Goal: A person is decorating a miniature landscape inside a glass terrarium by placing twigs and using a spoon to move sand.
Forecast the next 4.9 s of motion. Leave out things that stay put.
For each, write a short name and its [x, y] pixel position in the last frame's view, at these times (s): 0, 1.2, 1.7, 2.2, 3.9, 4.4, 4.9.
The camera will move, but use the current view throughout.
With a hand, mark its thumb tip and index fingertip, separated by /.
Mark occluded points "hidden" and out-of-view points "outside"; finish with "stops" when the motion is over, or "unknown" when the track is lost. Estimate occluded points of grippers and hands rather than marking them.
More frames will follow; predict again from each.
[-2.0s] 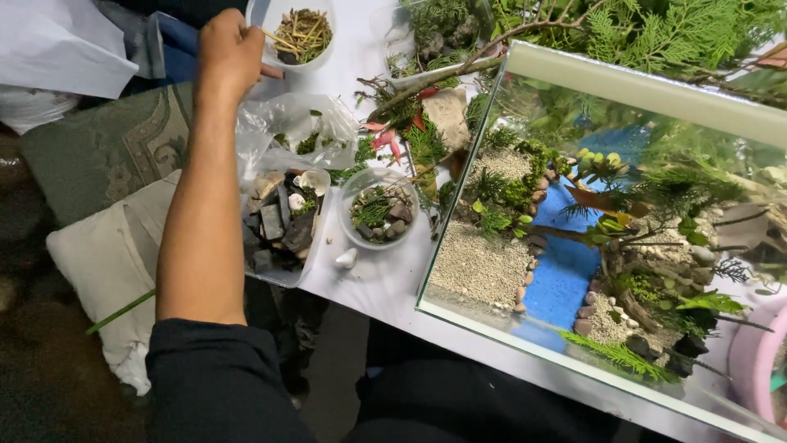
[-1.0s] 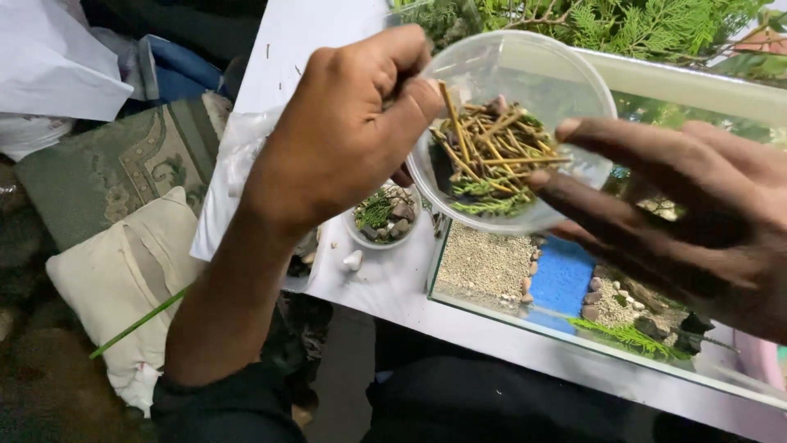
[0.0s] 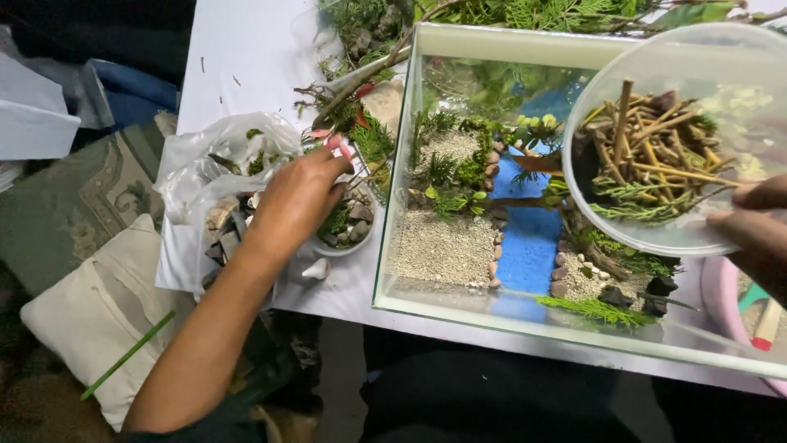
clear round plastic tub of twigs: [684, 140] [675, 133] [613, 79] [568, 71] hidden [489, 38] [518, 39]
metal tweezers: hidden hidden hidden hidden [675, 35] [679, 54] [679, 45]
left hand: [338, 190]/[350, 167] [342, 168]/[347, 152] [382, 46]/[408, 13] outside unknown
right hand: [724, 243]/[722, 214] [702, 232]/[703, 201] [721, 194]/[714, 145] [643, 144]/[634, 124] [653, 56]/[704, 93] [653, 97]/[634, 90] [768, 28]/[772, 31]

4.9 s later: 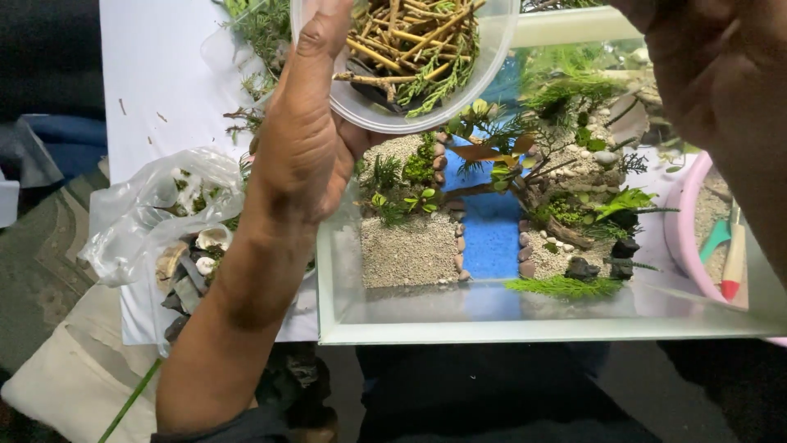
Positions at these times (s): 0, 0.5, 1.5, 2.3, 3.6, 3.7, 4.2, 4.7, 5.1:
clear round plastic tub of twigs: [406, 43] [446, 60] [485, 128] [480, 116] [286, 236] [286, 235] [264, 236] stops
metal tweezers: [580, 16] [560, 11] hidden [516, 79] [558, 44] [542, 59] [499, 109] [480, 136] [479, 129]
short brown twig: hidden hidden hidden hidden [526, 57] [509, 71] [467, 125] [445, 163] [442, 141]
left hand: [325, 18]/outside [381, 23]/outside [446, 78]/[476, 54] [430, 64]/[468, 38] [255, 209]/[255, 193] [259, 211]/[257, 190] [244, 199]/[238, 169] [468, 194]/[469, 142] [453, 169]/[458, 137]
right hand: outside [602, 26]/outside [528, 88]/[508, 93] [573, 69]/[533, 55] [613, 45]/[584, 28] [601, 58]/[568, 38] [542, 103]/[510, 84] [526, 128]/[493, 109] [523, 121]/[490, 102]

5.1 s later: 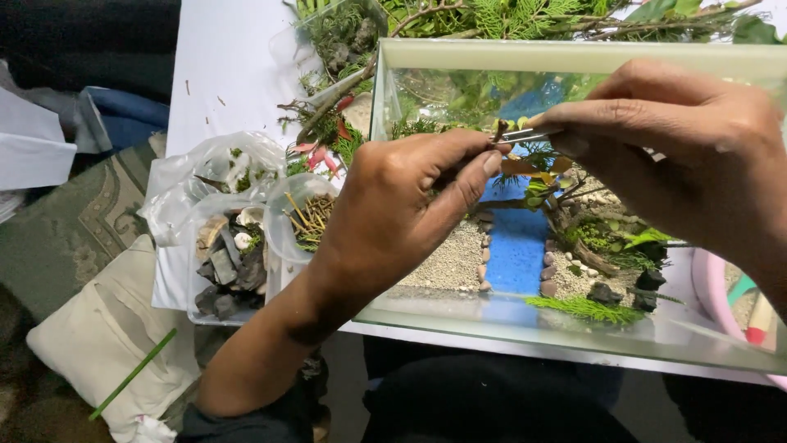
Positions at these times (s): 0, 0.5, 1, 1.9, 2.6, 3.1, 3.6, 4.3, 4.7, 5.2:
metal tweezers: [524, 135] [512, 148] [508, 154] [512, 155] [513, 166] [511, 174] hidden hidden hidden hidden
short brown twig: [498, 134] [474, 161] [471, 164] [476, 165] [476, 172] [475, 175] [424, 231] hidden hidden hidden
left hand: [498, 166]/[505, 139] [469, 186]/[475, 158] [469, 188]/[473, 168] [473, 186]/[477, 166] [476, 191]/[476, 175] [477, 198]/[474, 186] [396, 184]/[407, 144] [371, 189]/[392, 152] [364, 190]/[393, 157] [362, 189]/[391, 158]
right hand: [566, 133]/[537, 112] [556, 150]/[526, 122] [554, 150]/[523, 130] [559, 150]/[531, 132] [563, 166]/[537, 141] [553, 166]/[540, 156] [519, 254]/[491, 239] [445, 238]/[458, 253] [482, 250]/[483, 261] [506, 259]/[511, 274]

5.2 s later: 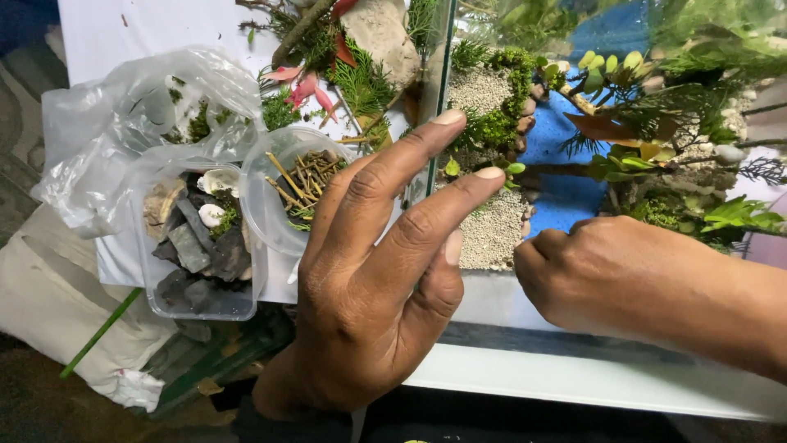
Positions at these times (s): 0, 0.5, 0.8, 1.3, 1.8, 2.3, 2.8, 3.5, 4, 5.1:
left hand: [445, 239]/[488, 172] [443, 231]/[489, 174] [447, 231]/[492, 172] [449, 232]/[492, 172] [452, 232]/[494, 171] [451, 227]/[492, 171] [454, 231]/[494, 173] [454, 231]/[493, 173] [453, 232]/[492, 175] [560, 312]/[535, 294]
right hand: [562, 255]/[567, 274] [564, 263]/[559, 275] [566, 264]/[560, 280] [561, 269]/[554, 274] [561, 265]/[556, 267] [552, 250]/[545, 266] [555, 253]/[546, 267] [530, 255]/[534, 268] [521, 252]/[531, 264] [708, 290]/[607, 249]

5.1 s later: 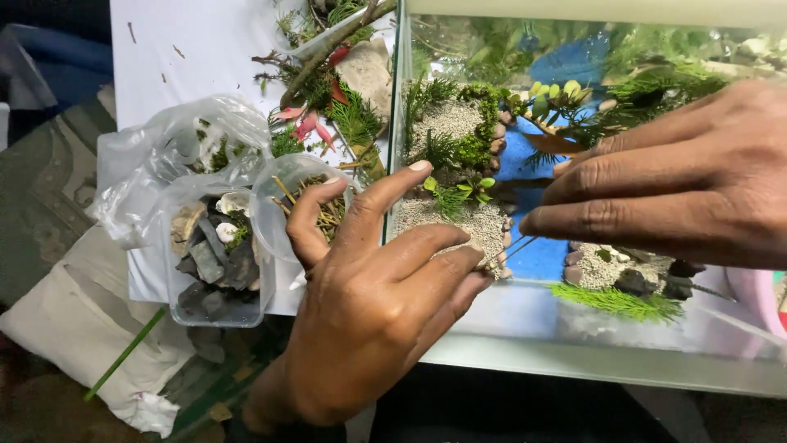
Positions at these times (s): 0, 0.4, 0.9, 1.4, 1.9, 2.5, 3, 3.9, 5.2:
left hand: [492, 275]/[471, 262] [480, 257]/[449, 283] [457, 257]/[448, 288] [454, 264]/[447, 290] [459, 266]/[451, 286] [458, 241]/[472, 228] [426, 234]/[456, 212] [415, 230]/[452, 216] [426, 251]/[465, 228]
right hand: [598, 245]/[525, 221] [597, 244]/[524, 221] [579, 262]/[526, 221] [583, 257]/[525, 224] [576, 257]/[529, 225] [527, 284]/[551, 285] [530, 265]/[546, 273] [525, 268]/[518, 275] [494, 245]/[482, 253]

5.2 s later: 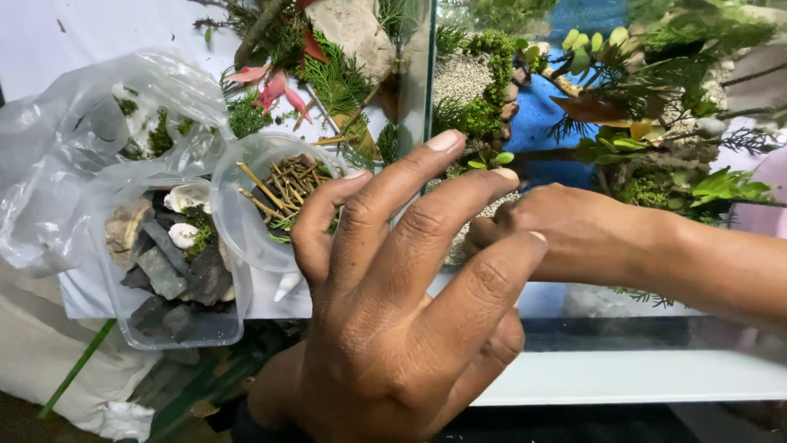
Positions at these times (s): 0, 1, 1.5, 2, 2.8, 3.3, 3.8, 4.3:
metal tweezers: hidden hidden hidden [560, 253] [605, 275] [658, 300] [618, 183] [650, 207]
short brown twig: hidden hidden hidden [525, 258] [608, 329] [607, 266] [612, 260] [599, 246]
left hand: [481, 286]/[529, 247] [483, 281]/[534, 255] [486, 273]/[533, 248] [566, 267]/[539, 257] [632, 383]/[596, 325] [600, 298]/[580, 271] [600, 289]/[586, 264] [598, 280]/[585, 259]
right hand: [503, 229]/[489, 237] [480, 222]/[478, 241] [509, 230]/[493, 253] [591, 261]/[623, 256] [650, 355]/[663, 303] [704, 321]/[689, 230] [720, 189]/[657, 124] [742, 211]/[688, 152]

